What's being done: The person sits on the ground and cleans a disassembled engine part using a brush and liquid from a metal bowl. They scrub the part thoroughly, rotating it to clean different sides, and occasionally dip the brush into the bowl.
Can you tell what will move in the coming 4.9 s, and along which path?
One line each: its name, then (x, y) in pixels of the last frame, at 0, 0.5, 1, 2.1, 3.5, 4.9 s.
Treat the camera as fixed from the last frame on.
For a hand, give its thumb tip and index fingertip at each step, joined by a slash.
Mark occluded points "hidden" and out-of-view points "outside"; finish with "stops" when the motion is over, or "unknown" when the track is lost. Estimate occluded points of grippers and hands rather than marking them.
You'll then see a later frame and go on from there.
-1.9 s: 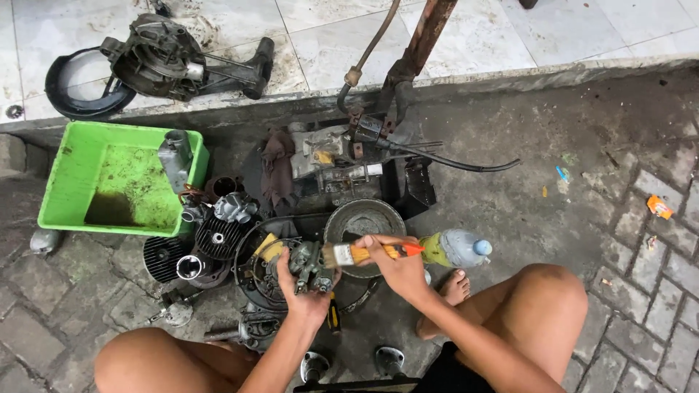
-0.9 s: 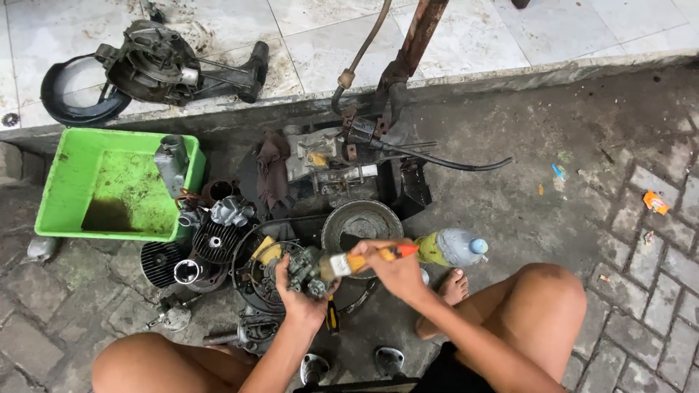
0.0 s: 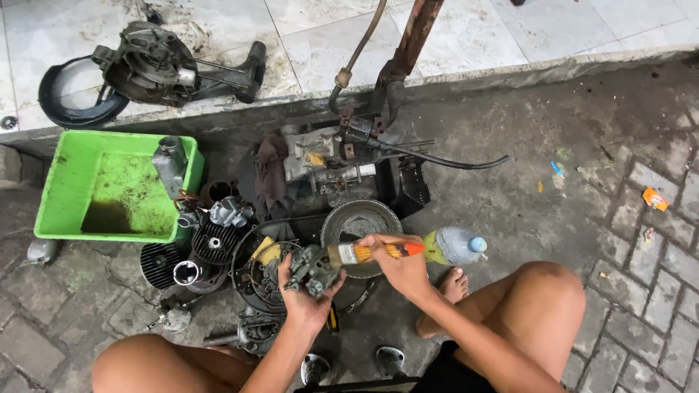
left hand: (289, 256)/(314, 250) (287, 252)/(316, 247) (279, 250)/(314, 245) (295, 250)/(313, 249) (313, 254)/(319, 261) (317, 254)/(292, 271)
right hand: (369, 242)/(361, 241) (369, 237)/(362, 239) (376, 236)/(370, 239) (375, 232)/(369, 234) (360, 257)/(350, 258) (356, 252)/(347, 254)

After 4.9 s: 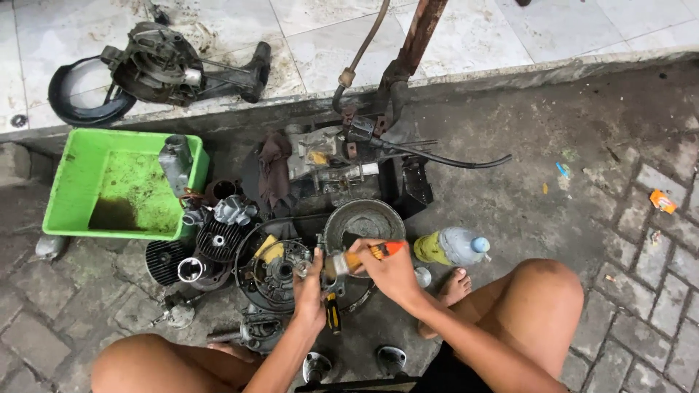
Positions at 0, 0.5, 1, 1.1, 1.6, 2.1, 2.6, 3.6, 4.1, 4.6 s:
paintbrush with orange-tipped handle: (364, 258) (362, 261) (361, 260) (358, 263) (355, 262) (355, 265) (354, 269) (353, 276) (354, 280) (367, 243)
left hand: (319, 253)/(294, 269) (319, 250)/(295, 266) (318, 251)/(306, 261) (319, 254)/(303, 262) (314, 252)/(294, 263) (314, 252)/(305, 263) (312, 247)/(297, 264) (308, 247)/(296, 264) (308, 249)/(299, 267) (284, 256)/(287, 251)
right hand: (358, 251)/(348, 253) (354, 249)/(347, 261) (353, 246)/(347, 259) (352, 261)/(343, 259) (349, 259)/(339, 258) (344, 258)/(340, 265) (344, 257)/(350, 279) (336, 273)/(328, 274) (340, 272)/(332, 275) (364, 237)/(358, 233)

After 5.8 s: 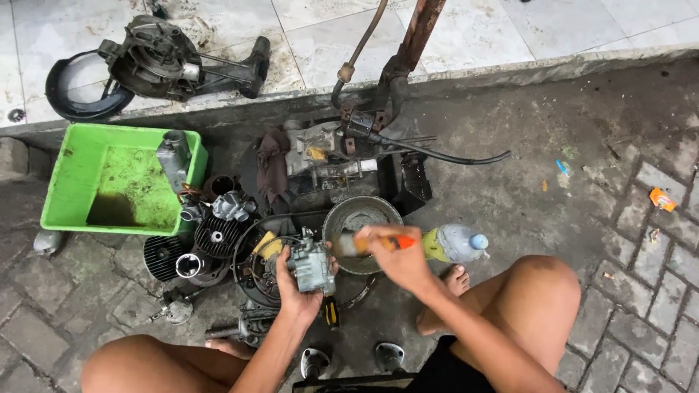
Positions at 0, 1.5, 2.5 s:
paintbrush with orange-tipped handle: (375, 243) (355, 252) (351, 250)
grey metal carburetor: (310, 267) (339, 288) (342, 280)
left hand: (287, 245)/(319, 241) (306, 249)/(311, 247) (320, 259)/(332, 251)
right hand: (362, 237)/(359, 242) (343, 243)/(342, 252) (370, 244)/(346, 238)

